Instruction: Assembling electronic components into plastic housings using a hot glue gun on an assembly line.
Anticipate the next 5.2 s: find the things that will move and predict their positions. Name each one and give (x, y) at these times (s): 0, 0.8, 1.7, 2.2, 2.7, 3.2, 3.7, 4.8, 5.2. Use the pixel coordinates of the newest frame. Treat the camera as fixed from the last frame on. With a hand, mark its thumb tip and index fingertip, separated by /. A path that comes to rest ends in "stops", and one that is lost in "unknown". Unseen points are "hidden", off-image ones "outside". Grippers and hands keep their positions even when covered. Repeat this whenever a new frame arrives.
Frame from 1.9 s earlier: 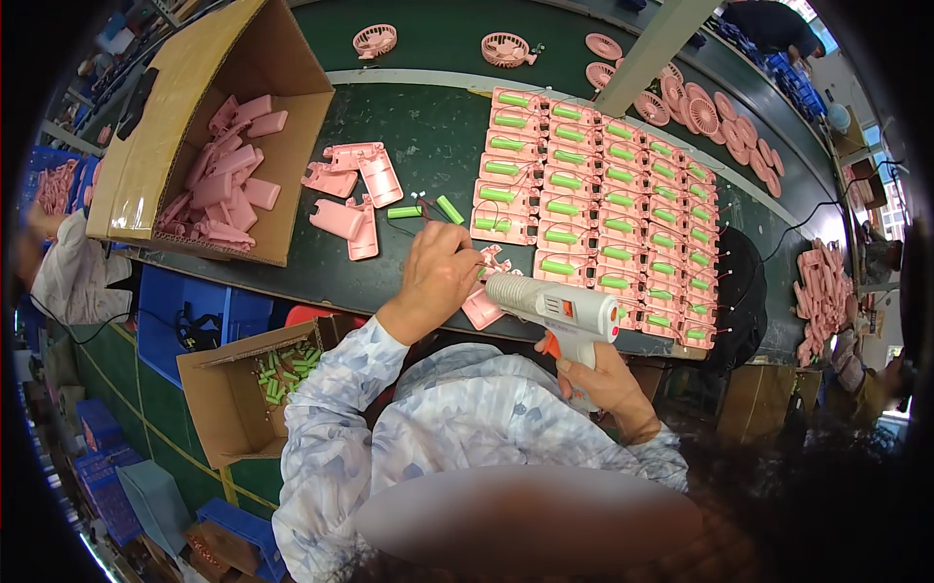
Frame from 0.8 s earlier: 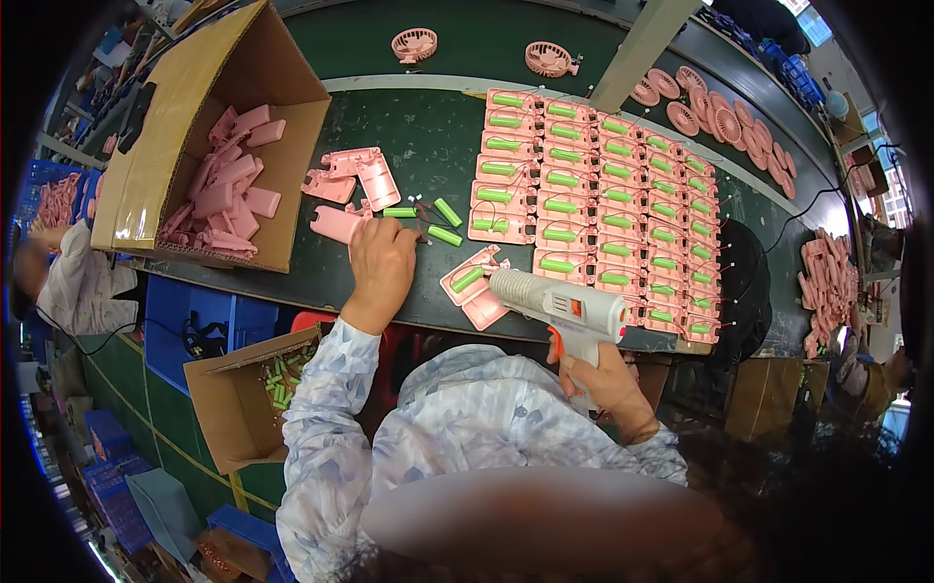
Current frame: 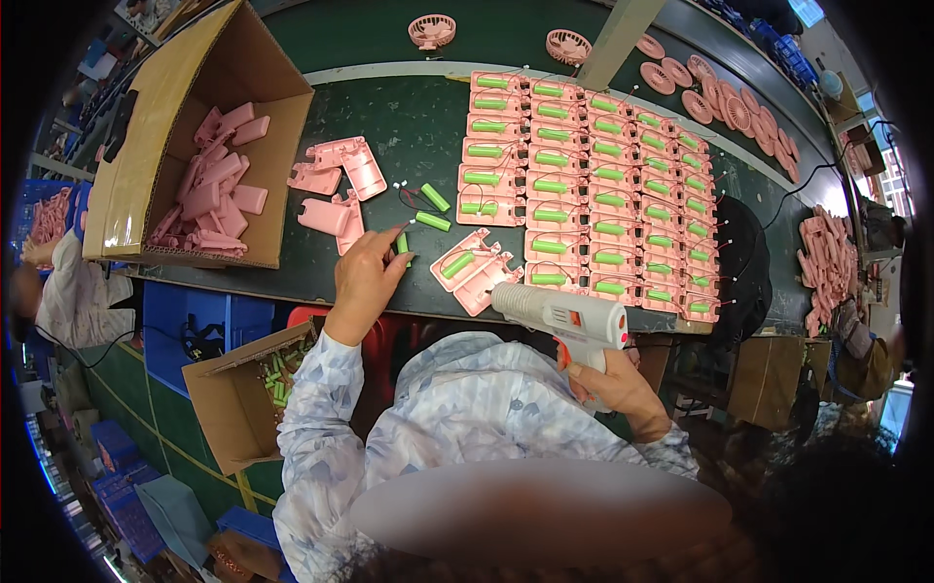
white hot glue gun with orange trigger: (575, 316) (580, 316) (579, 316) (578, 314) (578, 315) (578, 318) (581, 317) (609, 298) (602, 283)
pink plastic housing: (461, 261) (461, 261) (461, 261) (461, 261) (461, 261) (461, 261) (462, 253) (483, 239) (483, 239)
green battery with wire: (458, 264) (458, 264) (458, 264) (458, 264) (458, 264) (458, 264) (455, 257) (480, 239) (480, 239)
green battery with wire: (401, 243) (422, 274) (479, 290) (482, 287) (483, 286) (478, 291) (468, 286) (481, 271) (481, 271)
green battery with wire: (435, 197) (435, 197) (435, 197) (435, 197) (435, 197) (435, 197) (435, 197) (432, 219) (372, 206)
left hand: (406, 257)/(398, 235) (410, 259)/(416, 251) (458, 293)/(457, 283) (468, 296)/(466, 294) (468, 296)/(466, 294) (468, 316)/(458, 298) (456, 311)/(444, 290) (419, 229)/(435, 203) (365, 216)/(364, 191)
right hand: (567, 371)/(558, 352) (573, 364)/(555, 353) (570, 369)/(556, 349) (568, 364)/(556, 344) (567, 366)/(558, 355) (569, 370)/(555, 349) (572, 365)/(555, 341) (611, 351)/(577, 319) (605, 336)/(569, 304)

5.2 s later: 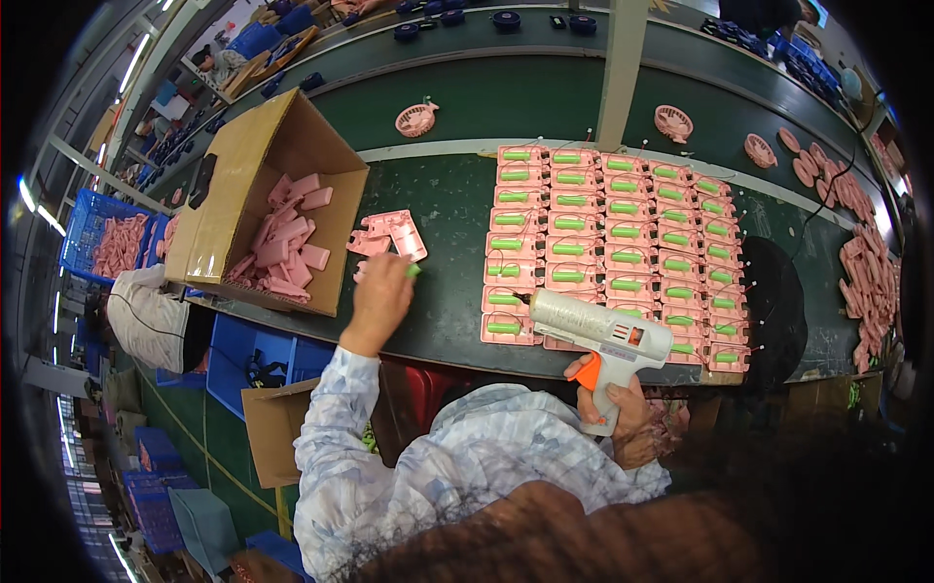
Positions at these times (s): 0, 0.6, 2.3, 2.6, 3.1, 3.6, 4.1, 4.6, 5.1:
white hot glue gun with orange trigger: (613, 337) (600, 313) (576, 287) (586, 286) (554, 272) (542, 262) (522, 263) (494, 281) (492, 281)
pink plastic housing: (382, 223) (382, 222) (419, 231) (449, 252) (440, 279) stops
pink plastic housing: (407, 240) (416, 236) (442, 246) (466, 273) (456, 304) stops
green battery with wire: (413, 270) (348, 266) (348, 266) (348, 266) (348, 266) (357, 250) (369, 245) (421, 241) (414, 244)
left hand: (410, 278)/(408, 257) (431, 254)/(412, 242) (441, 256)/(431, 252) (451, 282)/(447, 271) (430, 291)/(424, 283) (352, 267)/(349, 261) (378, 248)/(374, 240) (427, 241)/(426, 234) (421, 234)/(418, 236)
right hand: (613, 387)/(584, 358) (601, 367)/(571, 339) (569, 356)/(548, 324) (577, 353)/(550, 319) (553, 338)/(533, 298) (542, 324)/(521, 292) (527, 324)/(512, 298) (503, 332)/(503, 330) (499, 333)/(503, 334)

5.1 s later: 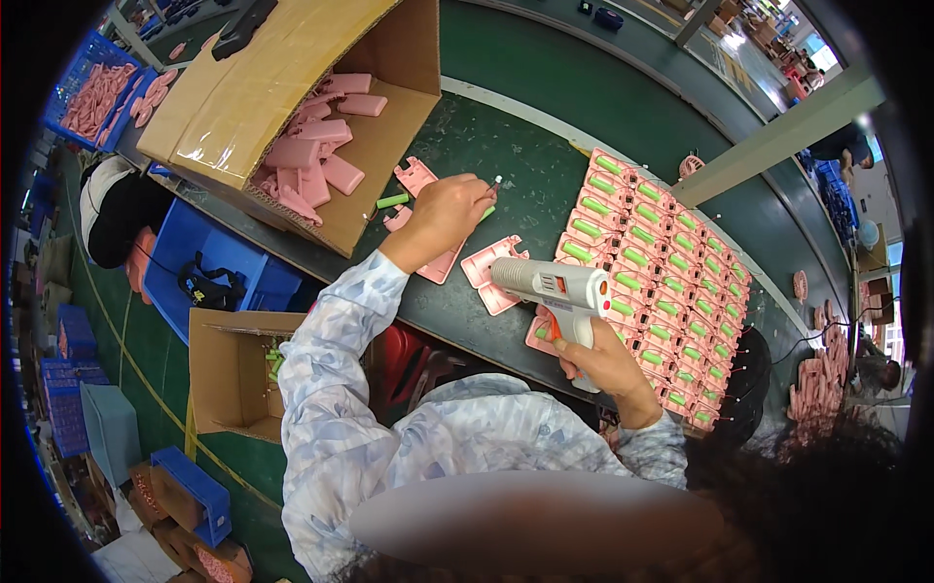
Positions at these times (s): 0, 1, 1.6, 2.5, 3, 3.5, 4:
white hot glue gun with orange trigger: (562, 289) (574, 284) (583, 296) (585, 323) (585, 326) (589, 335) (589, 320)
green battery with wire: (486, 211) (486, 264) stops
green battery with wire: (393, 201) hidden hidden (481, 201) (475, 220) (490, 255) (506, 293)
left hand: (489, 200)/(482, 200) (430, 212)/(432, 208) (390, 193)/(390, 193) (477, 196)/(475, 188) (475, 203)/(478, 201) (517, 282)/(519, 278) (481, 306)/(479, 289)
right hand: (554, 344)/(552, 343) (563, 337)/(555, 328) (569, 352)/(561, 343) (575, 375)/(569, 374) (574, 378)/(561, 365) (576, 387)/(561, 374) (572, 370)/(561, 369)

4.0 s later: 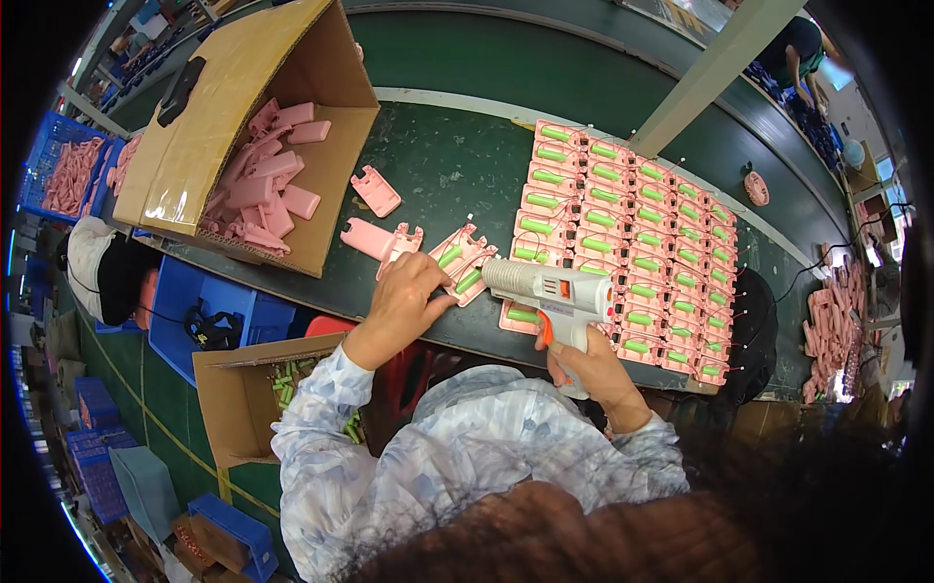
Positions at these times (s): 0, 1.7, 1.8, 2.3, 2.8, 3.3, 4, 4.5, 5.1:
white hot glue gun with orange trigger: (560, 293) (620, 291) (617, 291) (588, 289) (586, 293) (585, 291) (585, 290) (574, 287) (562, 288)
pink plastic housing: (454, 251) (507, 121) stops
pink plastic housing: (470, 283) (501, 145) stops
pink plastic housing: (366, 238) (366, 238) (366, 238) (380, 231) (407, 237) (406, 243) (428, 258) stops
pink plastic housing: (400, 249) (400, 249) (400, 249) (400, 249) (400, 249) (430, 263) (473, 296) stops
pink plastic housing: (375, 191) (375, 191) (375, 191) (375, 191) (375, 191) (375, 191) (381, 193) (451, 276) (451, 276)
green battery with wire: (450, 255) (499, 119) stops
green battery with wire: (467, 281) (494, 144) stops
left hand: (451, 299)/(444, 282) (471, 150)/(474, 136) (468, 152)/(468, 137) (378, 255)/(382, 229) (397, 244)/(406, 214) (411, 268)/(397, 250) (386, 217)/(383, 213) (366, 289)/(377, 277) (352, 400)/(327, 367)
right hand: (551, 347)/(541, 347) (613, 349)/(591, 319) (610, 348)/(587, 316) (588, 351)/(564, 315) (585, 355)/(557, 323) (582, 355)/(561, 320) (582, 353)/(561, 320) (577, 348)/(552, 320) (566, 353)/(540, 325)

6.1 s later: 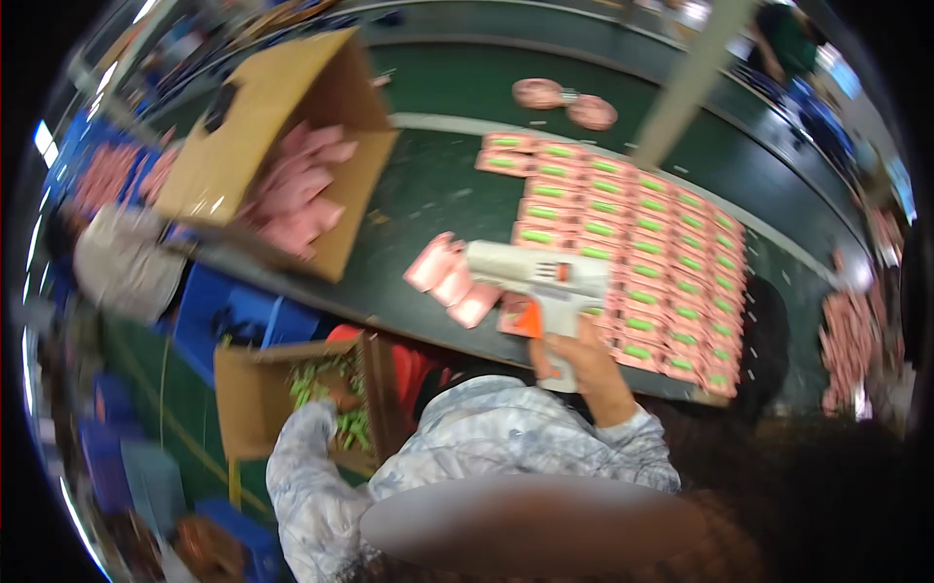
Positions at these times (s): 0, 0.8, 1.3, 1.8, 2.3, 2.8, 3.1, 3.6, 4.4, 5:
white hot glue gun with orange trigger: (552, 278) (549, 270) (549, 270) (552, 276) (547, 263) (541, 269) (538, 262) (503, 271) stops
handful of green batteries: (330, 382) (320, 389) (321, 291) (374, 204) stops
green battery with wire: hidden hidden hidden (414, 218) (414, 218) (423, 219) (378, 221) (382, 286) (411, 252) (411, 220)
left hand: (353, 393)/(343, 377) (320, 398)/(315, 388) (327, 290)/(321, 278) (382, 244)/(379, 214) (356, 218)/(363, 204) (419, 222)/(413, 215) (370, 228)/(367, 220) (380, 295)/(382, 282) (410, 252)/(404, 253) (406, 231)/(406, 230)
right hand: (544, 334)/(530, 333) (547, 330)/(528, 315) (551, 330)/(533, 311) (552, 334)/(534, 313) (546, 324)/(533, 306) (538, 325)/(524, 310) (534, 320)/(524, 307) (507, 321)/(506, 323) (500, 318)/(502, 320) (499, 325)/(496, 318)

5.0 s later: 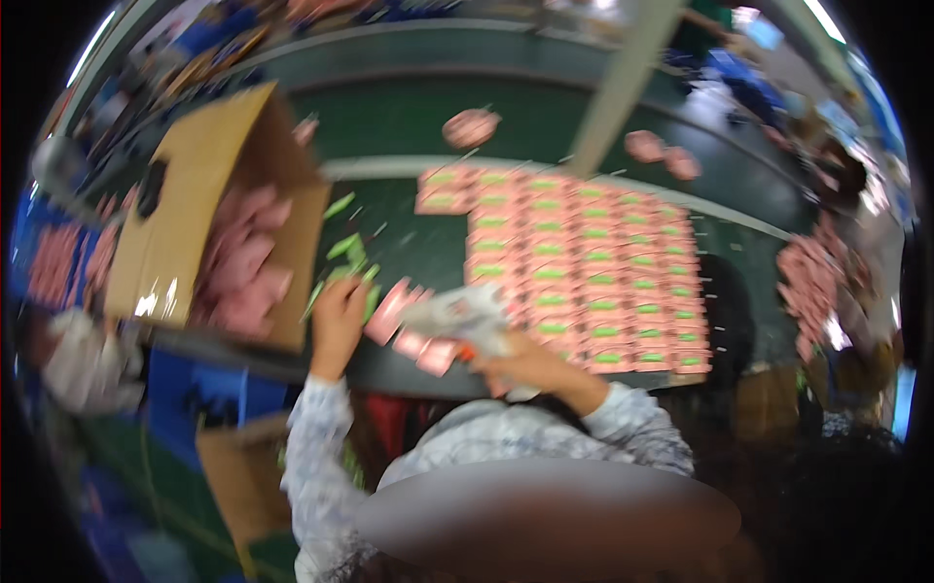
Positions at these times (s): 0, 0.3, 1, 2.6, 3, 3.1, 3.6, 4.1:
white hot glue gun with orange trigger: (464, 316) (474, 312) (475, 307) (473, 311) (497, 307) (501, 303) (516, 295) (533, 294)
green battery with wire: (366, 277) (381, 326) (388, 318) stops
left hand: (363, 289)/(362, 287) (379, 311)/(376, 310) (355, 298)/(351, 295) (422, 338)/(422, 329) (402, 275)/(401, 267) (406, 266)/(404, 259) (412, 144)/(416, 137) unknown
right hand: (475, 367)/(470, 359) (484, 363)/(466, 354) (482, 360)/(473, 354) (484, 365)/(470, 356) (523, 349)/(487, 340) (531, 345)/(492, 337) (531, 340)/(501, 334) (538, 341)/(514, 335)

